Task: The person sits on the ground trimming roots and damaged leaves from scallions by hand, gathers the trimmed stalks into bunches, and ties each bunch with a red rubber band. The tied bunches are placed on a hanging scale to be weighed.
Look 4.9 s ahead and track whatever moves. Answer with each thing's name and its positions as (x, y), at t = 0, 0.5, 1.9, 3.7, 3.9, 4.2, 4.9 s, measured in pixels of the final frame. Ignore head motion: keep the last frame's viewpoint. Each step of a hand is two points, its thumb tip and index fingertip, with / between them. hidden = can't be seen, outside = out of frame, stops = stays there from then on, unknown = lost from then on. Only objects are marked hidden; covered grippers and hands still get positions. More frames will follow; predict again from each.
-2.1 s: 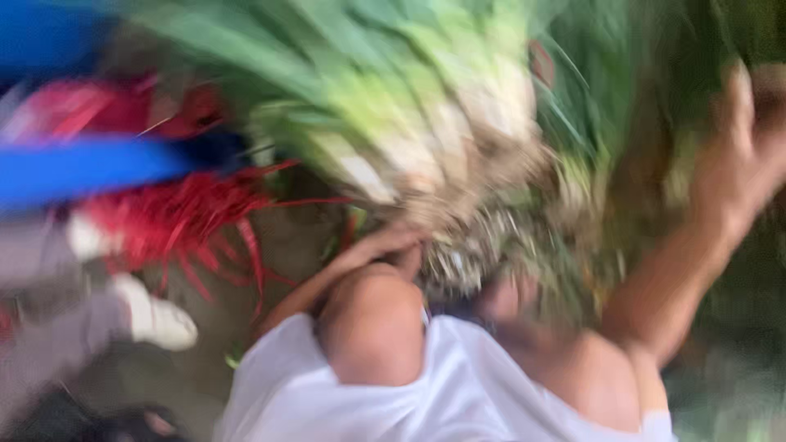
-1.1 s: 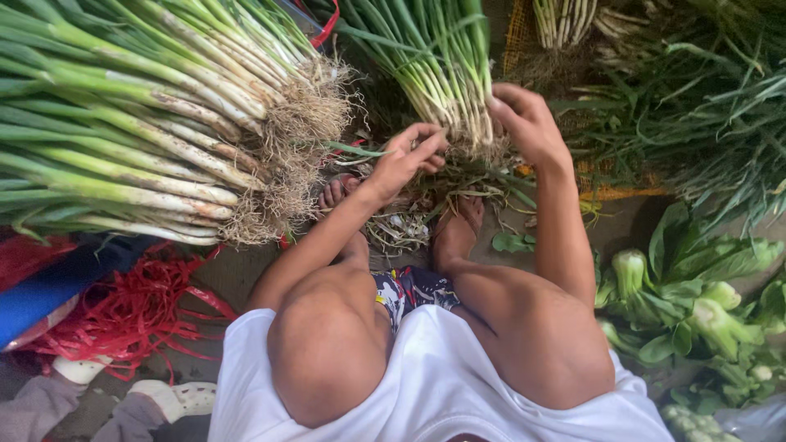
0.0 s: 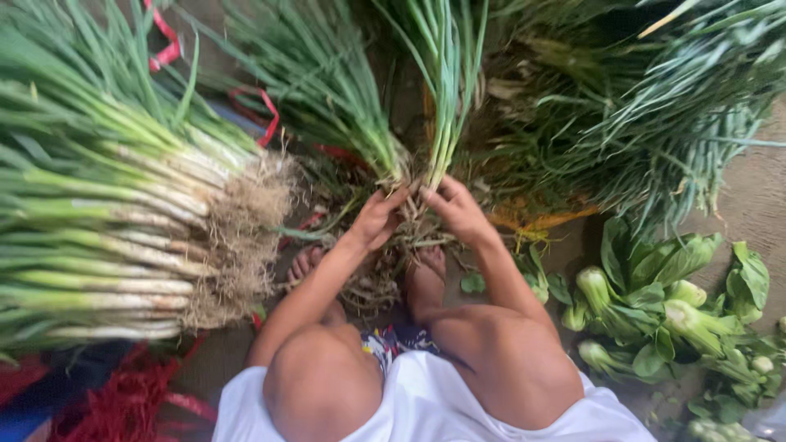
small handful of scallions: (448, 98) (577, 79) (331, 102) (56, 70) outside hidden hidden
red plastic tie strip: (264, 113) (264, 113) (264, 113) hidden hidden hidden (218, 55)
left hand: (401, 190)/(411, 183) (382, 182)/(364, 161) (349, 106)/(366, 120) unknown
right hand: (426, 194)/(419, 186) (495, 181)/(485, 169) (493, 210)/(484, 202) (184, 164)/(129, 130) (102, 172)/(34, 132) (114, 141)/(69, 105) (255, 69)/(262, 63)

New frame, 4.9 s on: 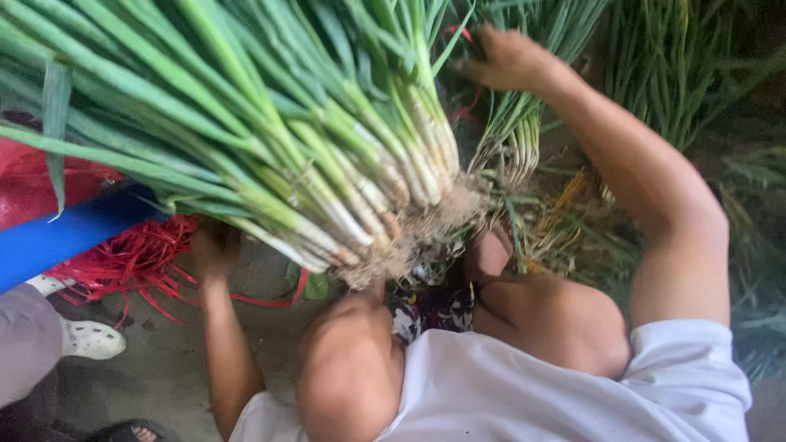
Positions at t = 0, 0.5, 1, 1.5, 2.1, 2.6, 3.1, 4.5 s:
large bundle of scallions: (270, 98) (270, 98) (270, 98) (270, 98) (270, 98) (270, 98) (191, 27) outside
red plastic tie strip: (459, 32) (509, 57) outside (307, 19) (373, 65) (368, 80) (140, 221) (151, 44)
left hand: (234, 218)/(231, 204) (207, 247)/(203, 248) (195, 221)/(188, 219) (177, 205)/(196, 204) (282, 191)/(256, 160) (271, 200)/(261, 187) (81, 164)/(149, 203) (97, 49)/(69, 23)
right hand: (469, 53)/(476, 48) outside outside (330, 134)/(315, 109) (236, 173)/(244, 156) (229, 200)/(233, 181) (254, 194)/(206, 122) outside/(251, 27)

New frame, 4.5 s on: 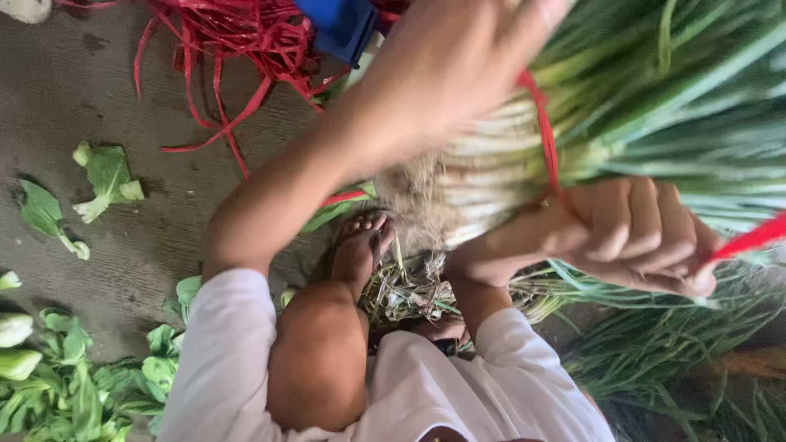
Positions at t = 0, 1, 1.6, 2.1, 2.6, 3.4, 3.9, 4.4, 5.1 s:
large bundle of scallions: (614, 123) (576, 197) (549, 180) (553, 154) (564, 142) (562, 141) (568, 139) (535, 160) (523, 136)
red plastic tie strip: (547, 135) (553, 276) (517, 248) (515, 219) (515, 213) (510, 213) (499, 147) (472, 185) (471, 187)
left hand: (520, 86)/(516, 33) (509, 194)/(531, 182) (506, 199)/(506, 206) (507, 213)/(515, 209) (498, 224)/(512, 219) (501, 204)/(510, 202) (501, 208)/(509, 198) (488, 70)/(492, 35) (401, 93)/(391, 43)
right hand: (714, 308)/(638, 268) (645, 369)/(603, 368) (527, 304)/(533, 287) (512, 228)/(521, 223) (481, 235)/(492, 226) (493, 228)/(511, 217) (530, 213)/(523, 216) (528, 286)/(512, 278) (550, 196)/(557, 198)

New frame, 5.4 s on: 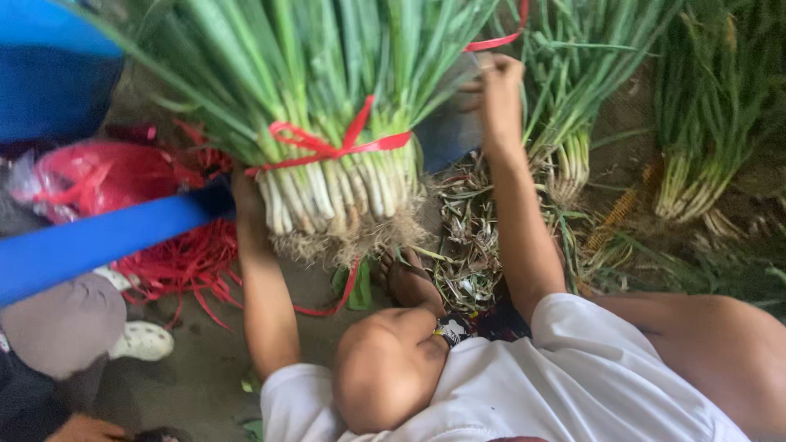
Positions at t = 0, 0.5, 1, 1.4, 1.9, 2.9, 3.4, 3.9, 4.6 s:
large bundle of scallions: (325, 86) (233, 33) (233, 33) (233, 33) (240, 19) (307, 11) outside (321, 7) (350, 49)
red plastic tie strip: (338, 151) (305, 97) (305, 97) (305, 97) (318, 89) (376, 100) (410, 82) (393, 78) (411, 115)
red plastic tie strip: (501, 39) outside outside outside outside outside outside (203, 25) outside
left hand: (245, 142)/(246, 127) (196, 65)/(191, 70) (160, 28)/(175, 14) (136, 35)/(156, 37) (175, 13)/(164, 6) outside outside unknown
right hand: (479, 45)/(482, 49) outside outside outside outside outside outside outside (249, 59)/(249, 45)

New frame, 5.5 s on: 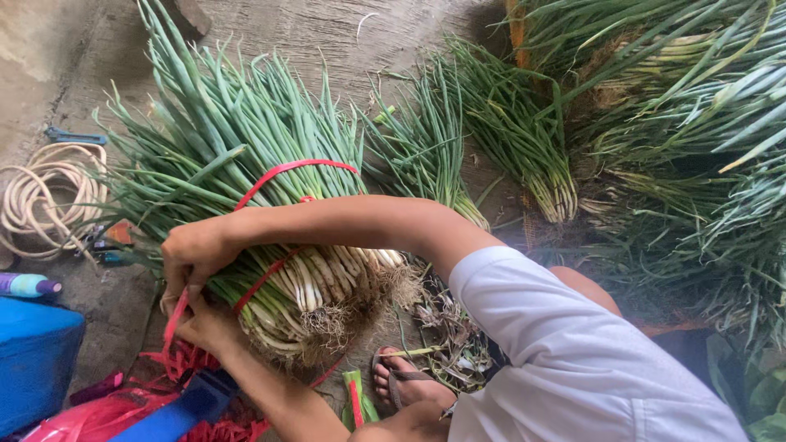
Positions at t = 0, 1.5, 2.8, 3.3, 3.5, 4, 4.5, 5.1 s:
large bundle of scallions: (270, 209) (270, 209) (270, 209) (208, 204) (196, 207) (178, 235) (178, 235) (245, 235)
red plastic tie strip: (276, 265) (276, 265) (276, 265) (281, 212) (280, 212) (253, 235) (253, 235) (273, 276)
red plastic tie strip: (289, 166) (252, 163) (219, 160) (242, 152) (243, 152) (245, 152) (204, 199) (234, 204)
left hand: (191, 282)/(180, 278) (169, 272)/(164, 260) (104, 249)/(109, 242) unknown
right hand: (188, 317)/(167, 306) (166, 280)/(164, 255) (144, 242)/(123, 241) (187, 210)/(145, 191) (164, 193)/(130, 165) (101, 180)/(127, 193) (203, 155)/(185, 131) (332, 191)/(332, 181)

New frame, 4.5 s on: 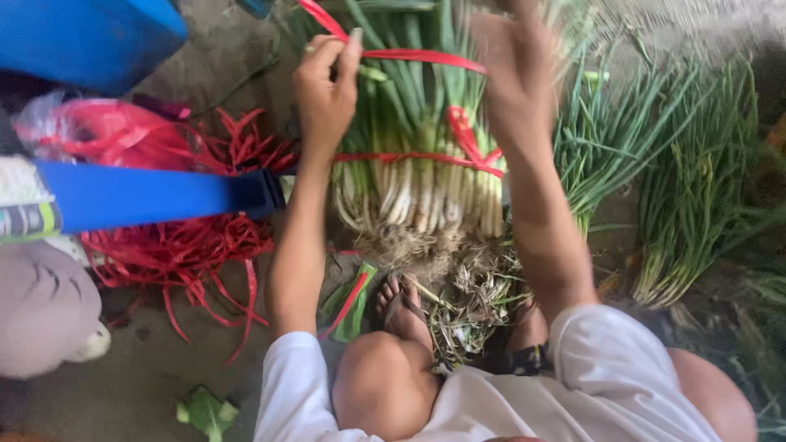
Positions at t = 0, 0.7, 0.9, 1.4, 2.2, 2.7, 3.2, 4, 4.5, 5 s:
large bundle of scallions: (418, 110) (426, 128) (408, 128) (427, 111) (357, 141) (371, 116) (378, 103) (448, 53) (369, 29) (404, 29)
red plastic tie strip: (473, 163) (417, 186) (412, 185) (429, 187) (314, 210) (327, 192) (347, 180) (527, 118) (445, 130) (469, 117)
red plastic tie strip: (411, 55) (421, 78) (402, 83) (371, 99) (351, 82) (349, 63) (356, 48) outside outside outside
left hand: (355, 47)/(347, 66) (285, 95)/(299, 85) (284, 123)/(283, 98) (284, 107)/(291, 86) (259, 183)/(276, 171) (266, 177)/(285, 167) (256, 104)/(281, 97) outside outside (362, 81)/(372, 64)
right hand: (483, 20)/outside (528, 150)/(515, 131) (463, 152)/(497, 101) (443, 70)/(447, 59) (573, 68)/(544, 38) outside (447, 20)/(447, 34) (570, 100)/(535, 94) outside outside

